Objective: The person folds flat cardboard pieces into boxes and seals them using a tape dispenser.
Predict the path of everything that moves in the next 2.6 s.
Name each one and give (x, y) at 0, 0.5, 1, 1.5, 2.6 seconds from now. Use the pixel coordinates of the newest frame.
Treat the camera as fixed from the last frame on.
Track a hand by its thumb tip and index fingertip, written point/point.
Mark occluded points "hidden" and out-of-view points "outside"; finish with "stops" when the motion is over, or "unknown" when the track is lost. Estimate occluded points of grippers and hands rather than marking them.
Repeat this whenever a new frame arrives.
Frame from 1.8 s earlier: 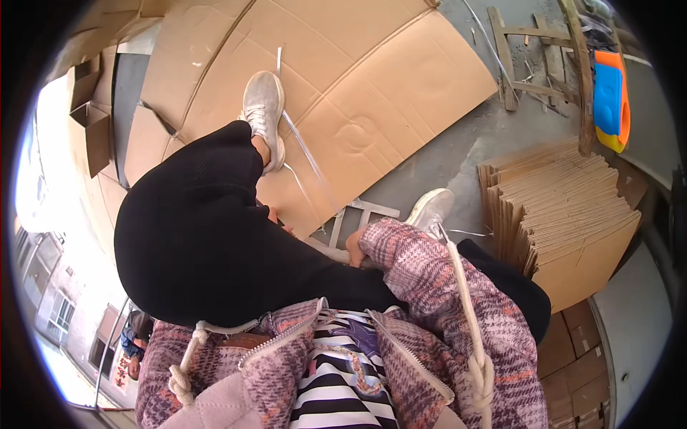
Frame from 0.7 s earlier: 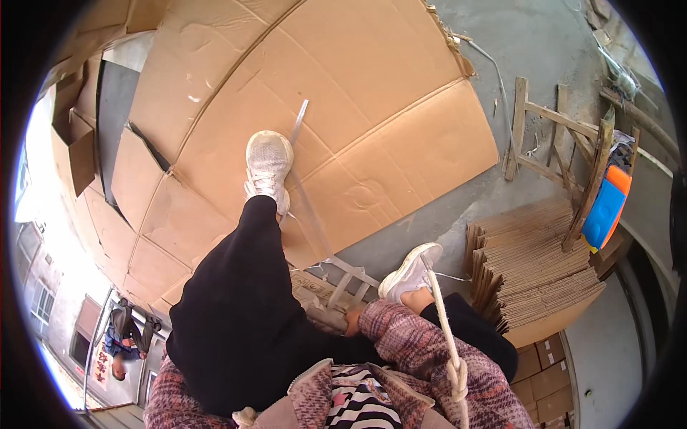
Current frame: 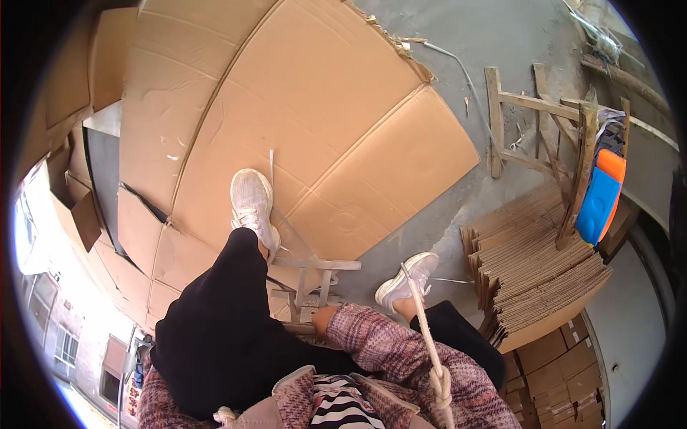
small wooden folding stool: (304, 301) (309, 275) (301, 265) (291, 296) (275, 274)
left hand: (276, 247)/(274, 244) (256, 266)/(251, 256) (258, 284)/(249, 270) (275, 291)/(266, 277) (101, 154)/(85, 154)
right hand: (322, 338)/(324, 328) (316, 319)/(303, 301) (318, 312)/(321, 296) (309, 335)/(312, 322) (278, 296)/(289, 278)

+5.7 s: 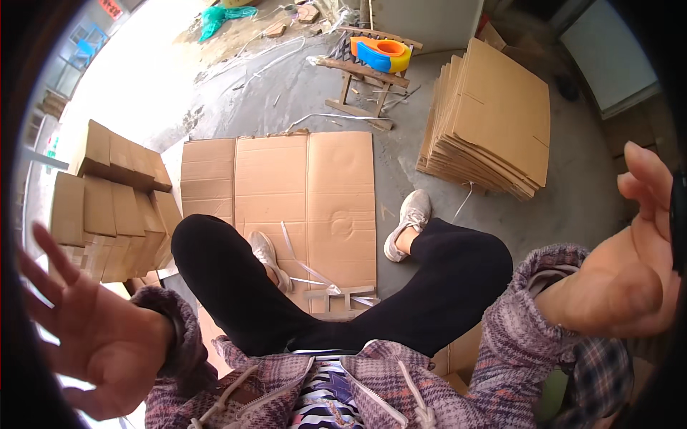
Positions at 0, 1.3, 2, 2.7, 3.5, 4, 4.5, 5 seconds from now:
brown cardboard box: (508, 110) (485, 120) (307, 195) (301, 198) (308, 203) (310, 207) (323, 212) (324, 203)

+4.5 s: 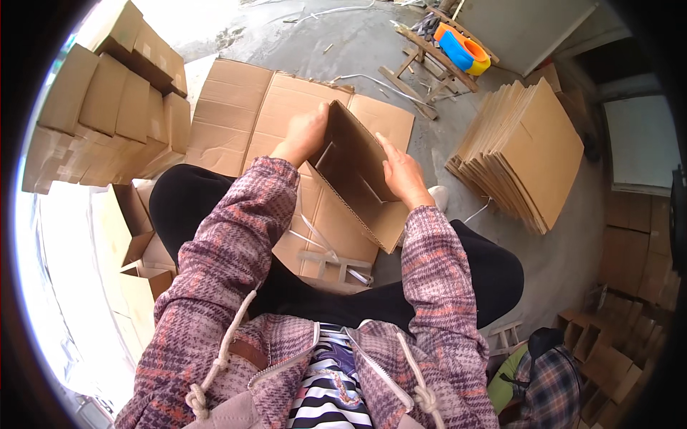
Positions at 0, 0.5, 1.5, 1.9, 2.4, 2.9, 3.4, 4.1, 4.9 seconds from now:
brown cardboard box: (360, 175) (360, 165) (356, 161) (359, 160) (360, 172) (364, 171) (349, 166) (362, 174) hidden
left hand: (317, 120)/(326, 95) (304, 144)/(302, 129) (328, 162)/(318, 138) (328, 177)/(318, 143) (328, 175)/(331, 133) (313, 192)/(329, 148) (337, 210)/(317, 171) (370, 222)/(365, 180) unknown
right hand: (385, 165)/(384, 136) (418, 158)/(426, 171) (372, 197)/(386, 190) (380, 181)/(422, 160) (389, 180)/(406, 158) (387, 187)/(396, 171) (382, 143)/(385, 137) (366, 127)/(373, 111) (453, 61)/(471, 59)

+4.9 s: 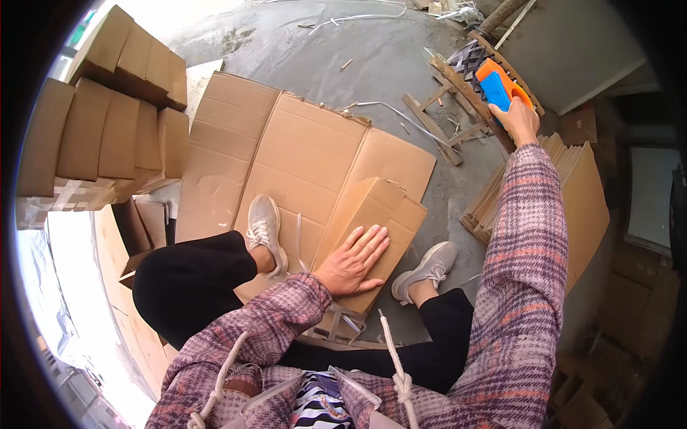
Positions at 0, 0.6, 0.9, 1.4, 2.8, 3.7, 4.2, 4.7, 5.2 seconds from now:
blue and orange tape dispenser: (502, 90) (396, 211) (385, 206) (385, 205) (393, 207) (397, 206) (389, 206) (401, 219) (411, 229)
right hand: (491, 107)/(512, 106) (407, 220)/(410, 210) (393, 211)/(399, 209) (393, 215)/(402, 215) (401, 216)/(412, 214) (406, 220)/(412, 214) (397, 214)/(408, 214) (409, 225)/(421, 229) (417, 239)/(425, 235)

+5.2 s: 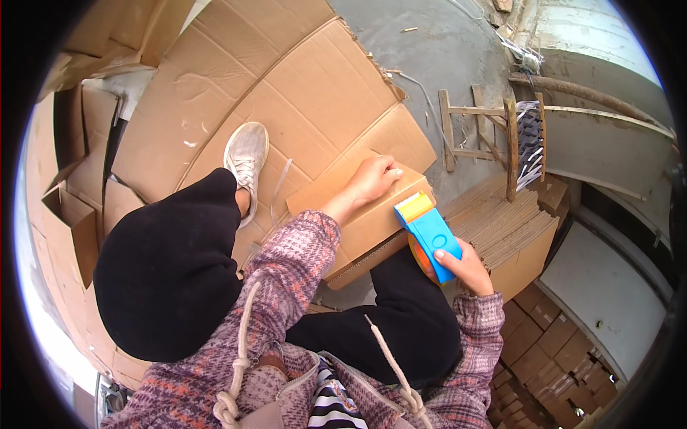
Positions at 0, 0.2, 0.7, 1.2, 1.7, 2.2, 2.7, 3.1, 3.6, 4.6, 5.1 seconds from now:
blue and orange tape dispenser: (429, 237) (427, 237) (429, 237) (425, 235) (423, 228) (423, 233) (425, 264) (423, 260) (410, 251) (391, 234) (395, 224)
left hand: (402, 173)/(393, 174) (398, 177)/(386, 176) (400, 201)/(400, 180) (392, 198)/(392, 183) (362, 265)/(388, 243) (353, 258)/(377, 255) (353, 258)/(375, 255) (355, 267)/(389, 242) (374, 255)/(402, 211) (362, 244)/(396, 206) (365, 236)/(400, 204)
right hand: (437, 252)/(433, 244) (435, 251)/(431, 244) (435, 249)/(430, 243) (433, 247)/(428, 243) (429, 231)/(421, 231) (424, 224)/(411, 236) (431, 263)/(420, 268) (427, 258)/(416, 260) (417, 254)/(404, 248) (394, 229)/(390, 231) (394, 220)/(388, 221)

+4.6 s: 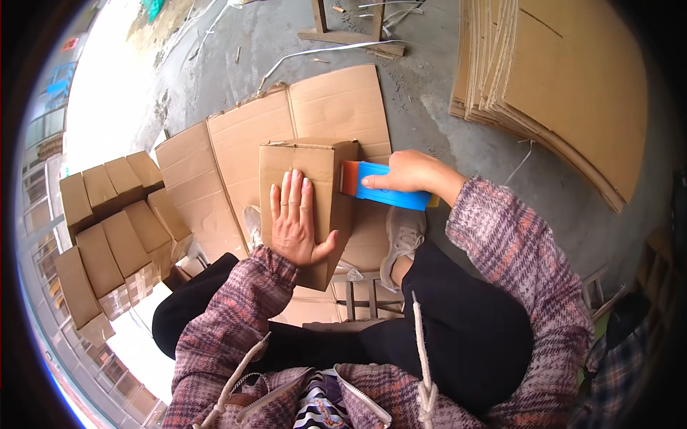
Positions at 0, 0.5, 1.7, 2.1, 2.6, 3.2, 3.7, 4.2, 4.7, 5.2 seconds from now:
brown cardboard box: (306, 209) (308, 205) (326, 200) (339, 190) (346, 188) (335, 190) (343, 187) stops
blue and orange tape dispenser: (389, 186) (382, 172) (386, 114) (391, 109) (400, 112) (400, 120) (315, 287) (335, 276) (356, 249) (354, 248)
left hand: (334, 231)/(306, 179) (336, 221)/(308, 172) (291, 163)/(290, 164) (280, 154)/(301, 151) (289, 151)/(303, 152) (341, 246)/(288, 222) (232, 272)/(262, 258) (240, 239)/(246, 237) (274, 211)/(279, 210) (289, 205)/(294, 206)
right hand: (366, 185)/(400, 179) (357, 177)/(384, 174) (364, 124)/(388, 131) (369, 120)/(394, 129) (379, 120)/(399, 128) (399, 135)/(410, 114) (314, 326)/(336, 265) (331, 298)/(361, 270) (342, 258)/(379, 241) (338, 256)/(376, 240)

